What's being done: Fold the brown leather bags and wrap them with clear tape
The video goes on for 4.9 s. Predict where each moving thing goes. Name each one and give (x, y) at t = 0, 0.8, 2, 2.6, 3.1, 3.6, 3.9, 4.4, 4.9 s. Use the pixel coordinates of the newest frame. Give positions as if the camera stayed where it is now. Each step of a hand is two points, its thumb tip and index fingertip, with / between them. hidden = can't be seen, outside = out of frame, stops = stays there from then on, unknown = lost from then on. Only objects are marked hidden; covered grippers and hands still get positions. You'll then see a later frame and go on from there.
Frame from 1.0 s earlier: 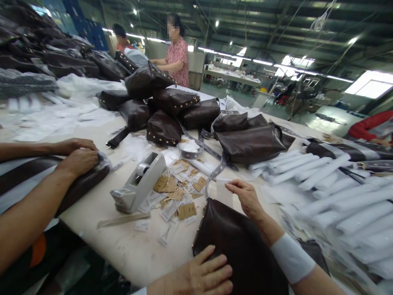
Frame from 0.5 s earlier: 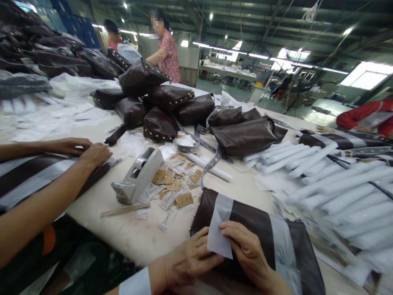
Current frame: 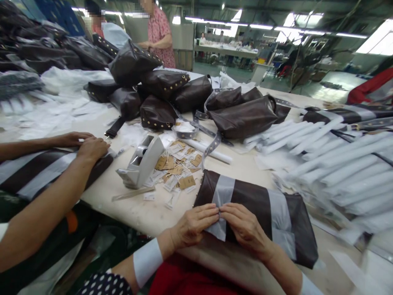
brown leather bag: (257, 215) (257, 215) (254, 187) (247, 179) (248, 173) (248, 176) (249, 176) (245, 190) (241, 190)
translucent white wrapping strip: (221, 205) (223, 204) (224, 178) (216, 172) (215, 163) (219, 178) (216, 197) (215, 198) (215, 185)
left hand: (201, 226)/(221, 217) (207, 223)/(222, 219) (215, 194)/(225, 187) (215, 192)/(223, 182) (212, 180)/(220, 171) (213, 182)/(221, 173) (214, 184)/(221, 177) (213, 207)/(217, 204) (213, 208)/(217, 202)
right hand: (231, 220)/(220, 219) (234, 259)/(230, 244) (238, 224)/(234, 206) (238, 214)/(235, 200) (242, 191)/(238, 188) (220, 222)/(222, 231) (215, 224)/(215, 231) (213, 229)/(219, 242) (223, 209)/(218, 208)

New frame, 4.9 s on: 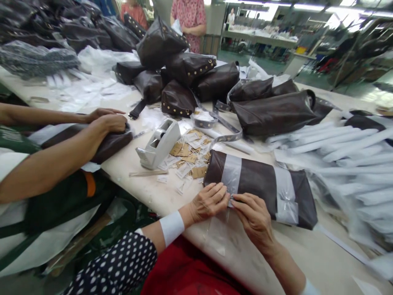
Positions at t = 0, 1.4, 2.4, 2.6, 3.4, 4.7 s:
brown leather bag: (259, 188) (268, 198) stops
translucent white wrapping strip: (230, 179) (235, 187) (237, 180) (235, 181) (234, 189) (234, 185)
left hand: (225, 202)/(230, 197) (222, 203)/(232, 200) (227, 214)/(235, 209) (227, 211)/(234, 208) (226, 215)/(235, 208) (224, 213)/(235, 210)
right hand: (236, 205)/(231, 202) (234, 220)/(230, 224) (237, 222)/(227, 224) (235, 224)/(227, 224) (228, 237)/(220, 230) (235, 248)/(222, 241)

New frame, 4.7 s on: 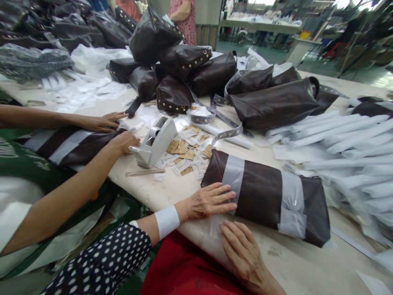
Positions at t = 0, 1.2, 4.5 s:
left hand: (222, 210)/(233, 207) (225, 207)/(236, 197) unknown
right hand: (232, 245)/(220, 238) (241, 204)/(234, 202) outside

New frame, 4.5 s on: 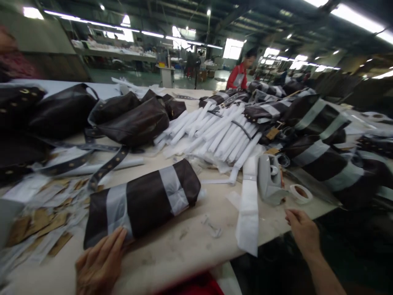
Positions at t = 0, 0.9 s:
right hand: (282, 209)/(284, 211) (115, 224)/(121, 226)

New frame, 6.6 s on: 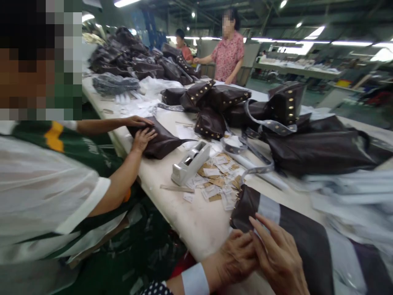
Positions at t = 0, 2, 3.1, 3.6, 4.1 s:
brown leather bag: (310, 246) hidden outside stops
translucent white wrapping strip: (268, 215) hidden outside stops
studded bag strap: (261, 169) (307, 173) outside outside outside
left hand: (256, 259)/(263, 254) (265, 186)/(269, 191) (279, 210)/(305, 204) (298, 177)/(286, 169) outside
right hand: (255, 233)/(249, 218) (371, 227)/(365, 204) outside unknown

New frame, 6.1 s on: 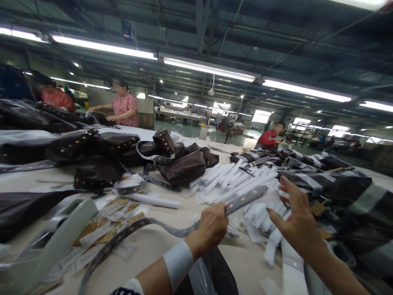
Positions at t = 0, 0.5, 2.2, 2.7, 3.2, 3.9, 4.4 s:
studded bag strap: (236, 203) (239, 210) (230, 201) (227, 202) (223, 203) (212, 209) (206, 207)
left hand: (222, 218)/(225, 211) (224, 221)/(224, 217) (225, 222)/(221, 207) (219, 212)/(218, 209) (222, 221)/(218, 211) (210, 214)/(210, 203) (202, 208)/(202, 204)
right hand: (270, 205)/(276, 179) (271, 201)/(255, 195) (236, 197)/(236, 193) (227, 195)/(223, 190) unknown

